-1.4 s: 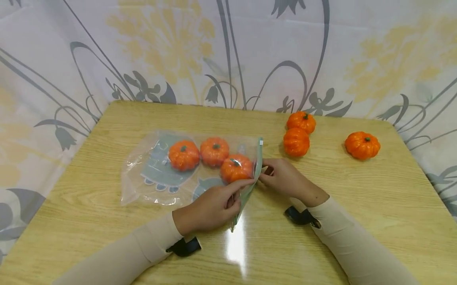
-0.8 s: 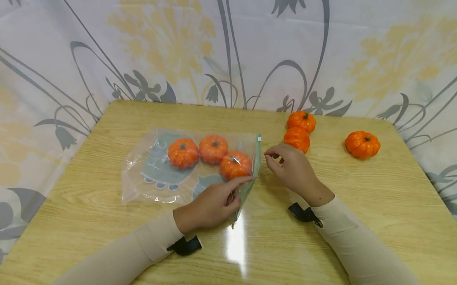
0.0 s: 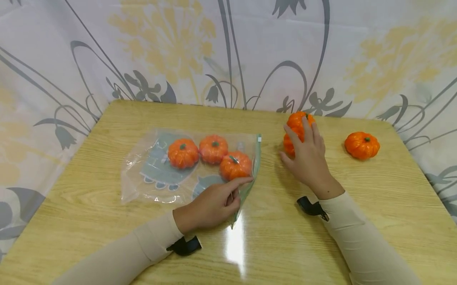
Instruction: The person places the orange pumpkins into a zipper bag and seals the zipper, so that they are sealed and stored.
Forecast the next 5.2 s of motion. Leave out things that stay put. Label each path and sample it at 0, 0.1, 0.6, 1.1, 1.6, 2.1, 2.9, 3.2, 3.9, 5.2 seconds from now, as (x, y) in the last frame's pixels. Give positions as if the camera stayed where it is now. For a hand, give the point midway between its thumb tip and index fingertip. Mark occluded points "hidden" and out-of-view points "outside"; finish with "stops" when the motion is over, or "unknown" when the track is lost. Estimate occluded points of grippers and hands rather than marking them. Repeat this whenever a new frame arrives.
small orange pumpkin: (293, 142) (293, 142) (294, 143) (295, 143) (294, 145) (292, 147) (285, 146) (280, 147) (275, 147) (273, 147)
right hand: (284, 140) (285, 141) (286, 142) (290, 142) (290, 143) (288, 146) (280, 141) (277, 141) (273, 143) (272, 145)

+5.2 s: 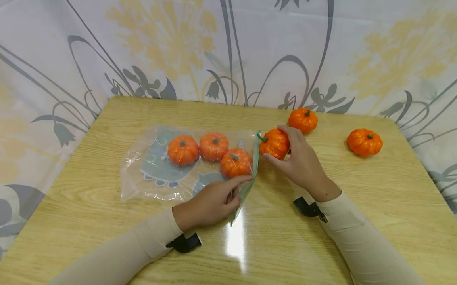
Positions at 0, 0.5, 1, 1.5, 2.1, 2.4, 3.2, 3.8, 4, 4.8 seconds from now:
small orange pumpkin: (274, 145) (273, 145) (270, 147) (264, 151) (261, 154) (260, 155) (261, 157) stops
right hand: (273, 142) (273, 142) (271, 144) (265, 148) (261, 149) (261, 151) (263, 153) (263, 155) (265, 158) (262, 160)

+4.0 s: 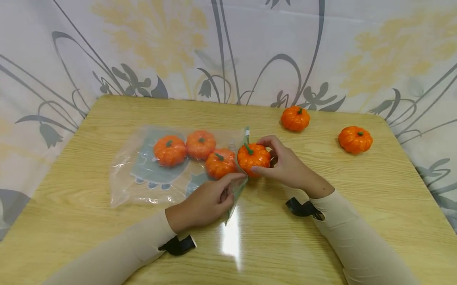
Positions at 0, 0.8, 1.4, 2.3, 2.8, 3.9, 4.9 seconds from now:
small orange pumpkin: (253, 159) (253, 159) (251, 161) (249, 159) (247, 159) (245, 162) (240, 162)
right hand: (257, 157) (255, 159) (253, 160) (253, 156) (251, 159) (249, 162) (247, 164)

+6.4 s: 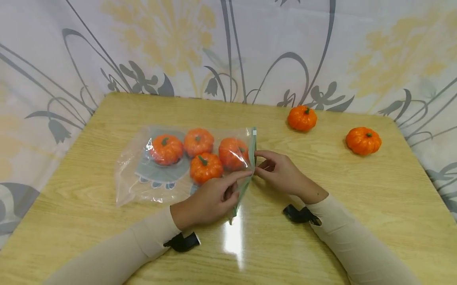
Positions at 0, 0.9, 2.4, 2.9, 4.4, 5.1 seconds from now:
small orange pumpkin: (302, 119) (302, 119) (302, 119) (300, 119) (297, 132) (292, 145)
right hand: (253, 162) (261, 155) (284, 140) (296, 125) (295, 132) (289, 145)

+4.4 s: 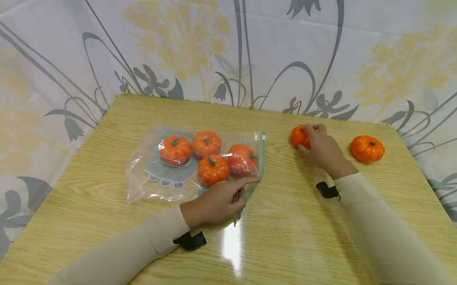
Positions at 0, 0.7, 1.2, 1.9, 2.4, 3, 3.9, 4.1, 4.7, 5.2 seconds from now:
small orange pumpkin: (303, 137) (299, 149) (296, 152) (289, 155) (285, 157) (278, 158) (271, 161) (269, 162) (266, 166) (265, 166)
right hand: (301, 137) (295, 149) (291, 154) (284, 157) (283, 158) (280, 152) (271, 162) (268, 163) (266, 166) (265, 168)

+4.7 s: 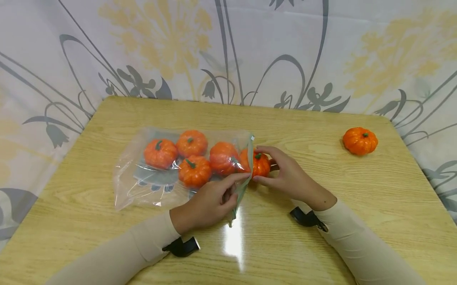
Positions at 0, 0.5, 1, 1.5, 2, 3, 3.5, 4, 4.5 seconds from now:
small orange pumpkin: (255, 164) (254, 165) (250, 168) (248, 169) (245, 169) (242, 172) stops
right hand: (256, 164) (255, 166) (252, 169) stops

